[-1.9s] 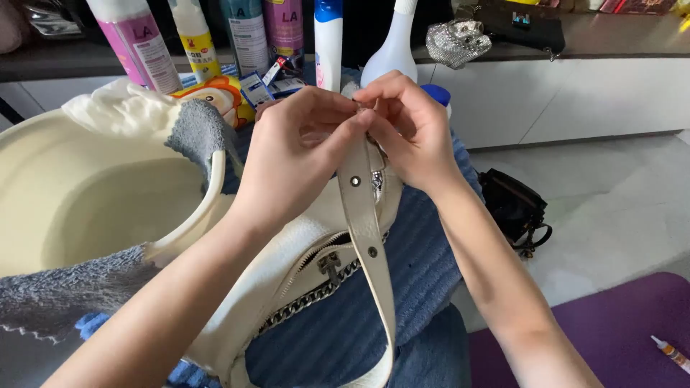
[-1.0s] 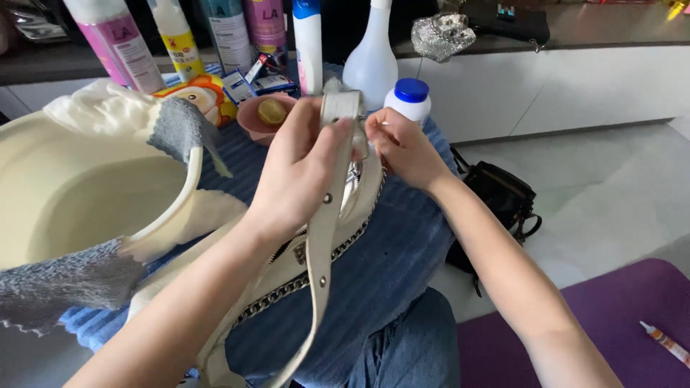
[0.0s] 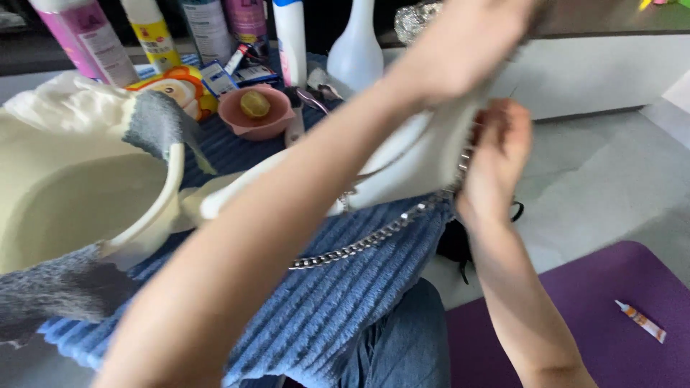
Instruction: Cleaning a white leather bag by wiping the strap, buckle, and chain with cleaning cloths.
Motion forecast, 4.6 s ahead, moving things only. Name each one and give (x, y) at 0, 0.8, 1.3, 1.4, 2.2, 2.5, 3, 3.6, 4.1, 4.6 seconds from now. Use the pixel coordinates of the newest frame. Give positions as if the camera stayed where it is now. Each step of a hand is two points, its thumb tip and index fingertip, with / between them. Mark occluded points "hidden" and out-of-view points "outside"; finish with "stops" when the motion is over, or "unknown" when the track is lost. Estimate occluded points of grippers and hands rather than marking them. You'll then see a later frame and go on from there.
white leather bag with chain: (372, 178) (340, 192) (284, 203) (281, 210) (257, 219) (266, 215) (271, 209) (273, 213) (291, 206) (293, 207)
small piece of lemon peel: hidden hidden hidden hidden (395, 205) (302, 208) (293, 207) (296, 208) (386, 194) (400, 200)
left hand: (530, 10)/(514, 27) (458, 58)/(480, 63) (254, 214)/(277, 213) (236, 231)/(248, 222) (288, 235)/(315, 187) (304, 241)/(318, 188) (305, 234)/(319, 187) (310, 240)/(318, 191) (282, 211)/(327, 175) (326, 231)/(338, 194)
right hand: (494, 113)/(491, 109) (461, 183)/(453, 180) (389, 210)/(387, 209) (378, 217)/(377, 214) (385, 207)/(398, 197) (310, 203)/(313, 196) (303, 237)/(295, 218) (305, 220)/(317, 212) (387, 202)/(403, 191) (407, 203)/(437, 208)

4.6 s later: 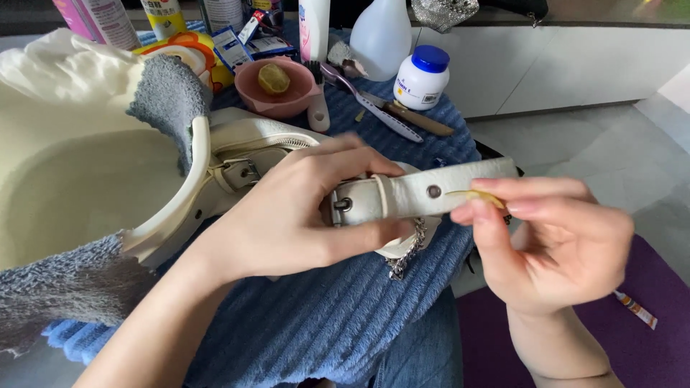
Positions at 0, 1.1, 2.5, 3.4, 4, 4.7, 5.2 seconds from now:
white leather bag with chain: (356, 203) (332, 189) (335, 193) stops
small piece of lemon peel: (479, 196) (406, 161) (387, 166) (398, 169) (392, 170) (403, 173) (389, 176)
left hand: (402, 232)/(408, 188) (394, 191)/(386, 182) (394, 189)/(387, 185) (397, 190)/(389, 188) stops
right hand: (485, 200)/(532, 208) (416, 165)/(427, 158) (415, 175)/(404, 164) (429, 173)/(408, 161) (428, 165)/(405, 160) (439, 164)/(412, 160) (423, 173)/(402, 166)

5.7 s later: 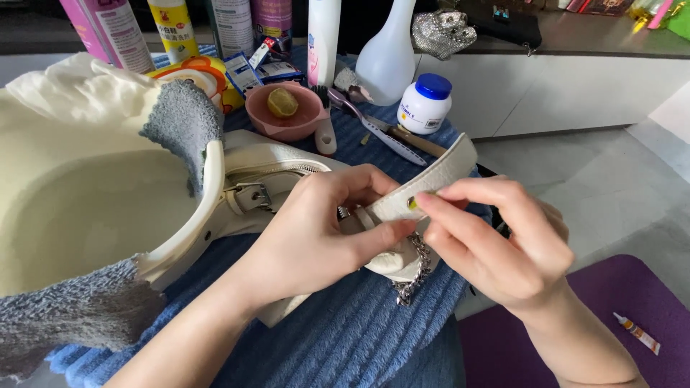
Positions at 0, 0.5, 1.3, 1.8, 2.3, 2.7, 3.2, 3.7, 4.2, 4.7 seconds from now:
small piece of lemon peel: (414, 203) (409, 211) (417, 207) (407, 211) (416, 207) (409, 212) (437, 204) (413, 209) stops
right hand: (442, 201)/(425, 191) (434, 201)/(416, 199) (446, 195)/(425, 194) (444, 200)/(418, 197) (457, 191)/(424, 191) (454, 200)/(420, 198) (461, 197)/(445, 190) (452, 210)/(425, 197) (445, 212)/(432, 198) (442, 214)/(428, 200)

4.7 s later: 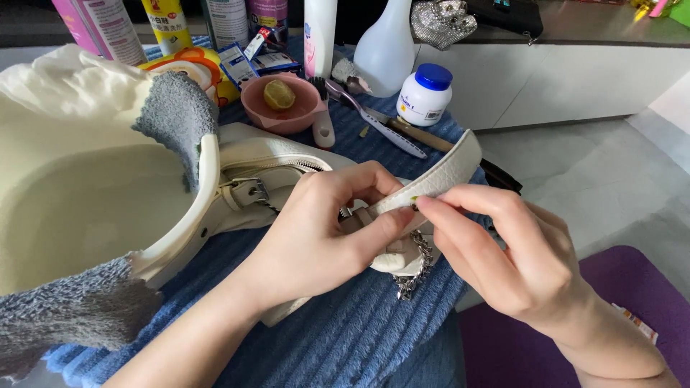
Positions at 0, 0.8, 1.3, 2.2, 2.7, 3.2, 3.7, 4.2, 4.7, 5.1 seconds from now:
white leather bag with chain: (350, 221) (350, 220) (352, 219) (350, 218) (360, 218) (348, 215) (362, 223) stops
small piece of lemon peel: (415, 199) (418, 193) (416, 200) (420, 212) (490, 204) (445, 197) (401, 179) (399, 181) stops
left hand: (408, 213)/(401, 220) (410, 212)/(393, 221) (409, 212)/(391, 219) (403, 210)/(398, 220) (422, 247)/(393, 191) (403, 190)/(412, 121) (376, 164)/(393, 199) (378, 166)/(365, 210) (376, 166)/(384, 207) (375, 165)/(403, 187)
right hand: (443, 209)/(429, 194) (445, 202)/(432, 190) (437, 208)/(431, 191) (438, 221)/(432, 206) (500, 205)/(512, 196) (462, 191)/(464, 187) (421, 181)/(415, 170) (423, 185)/(410, 175) (424, 186)/(411, 173) (420, 190)/(402, 180)

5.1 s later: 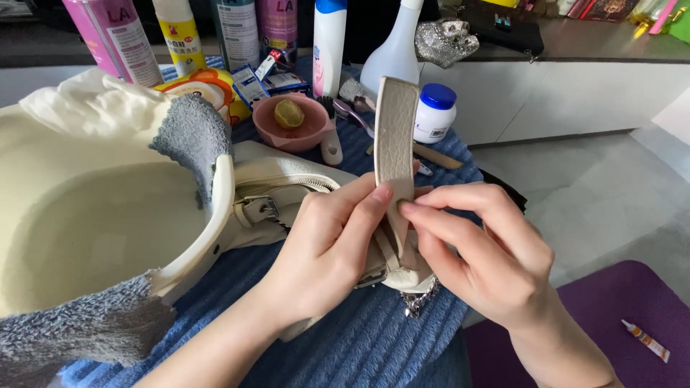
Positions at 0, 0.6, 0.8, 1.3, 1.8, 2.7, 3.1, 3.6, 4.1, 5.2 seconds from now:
white leather bag with chain: (374, 242) (376, 241) (377, 243) (375, 242) (376, 244) (379, 246) (380, 246) (381, 245) (378, 246) (339, 213)
left hand: (383, 186)/(409, 206) (384, 185)/(406, 216) (385, 188)/(426, 187) (384, 187)/(386, 226) (386, 188)/(376, 231) (390, 190)/(430, 196) (392, 193)/(385, 231) (393, 192)/(399, 226) (390, 192)/(383, 231) (402, 299)/(401, 235)
right hand: (426, 210)/(409, 200) (409, 227)/(435, 233) (413, 232)/(442, 240) (411, 221)/(449, 242) (409, 224)/(453, 250) (410, 229)/(453, 253) (415, 222)/(452, 245) (404, 231)/(443, 248) (411, 222)/(443, 237) (420, 160)/(431, 151)

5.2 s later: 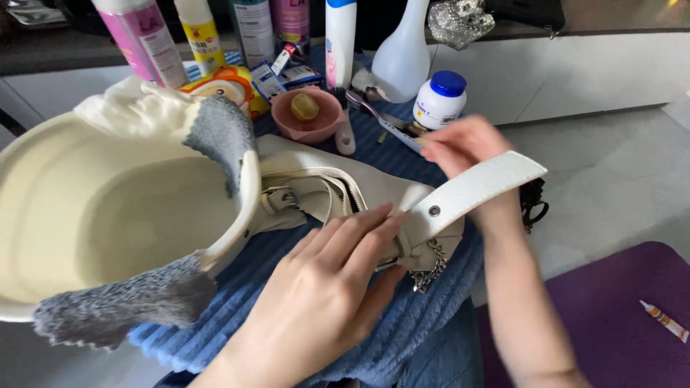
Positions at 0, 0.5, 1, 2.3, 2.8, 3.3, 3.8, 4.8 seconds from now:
white leather bag with chain: (350, 199) (336, 218) stops
white cleaning cloth: (137, 110) (137, 110) (137, 110) (137, 110) (123, 101) (127, 103) (170, 194) (137, 181)
left hand: (402, 270)/(401, 217) (335, 386)/(334, 362) (276, 352)/(288, 336) (277, 371)/(301, 360) (284, 360)/(315, 353) (269, 351)/(279, 320) (273, 340)/(284, 319) (282, 337)/(292, 322)
right hand: (424, 150)/(434, 141) (373, 158)/(370, 146) (374, 153)/(371, 138) (333, 125)/(327, 110) (162, 124)/(140, 74) (153, 84)/(142, 78) (201, 212)/(179, 209) (133, 192)/(108, 183)

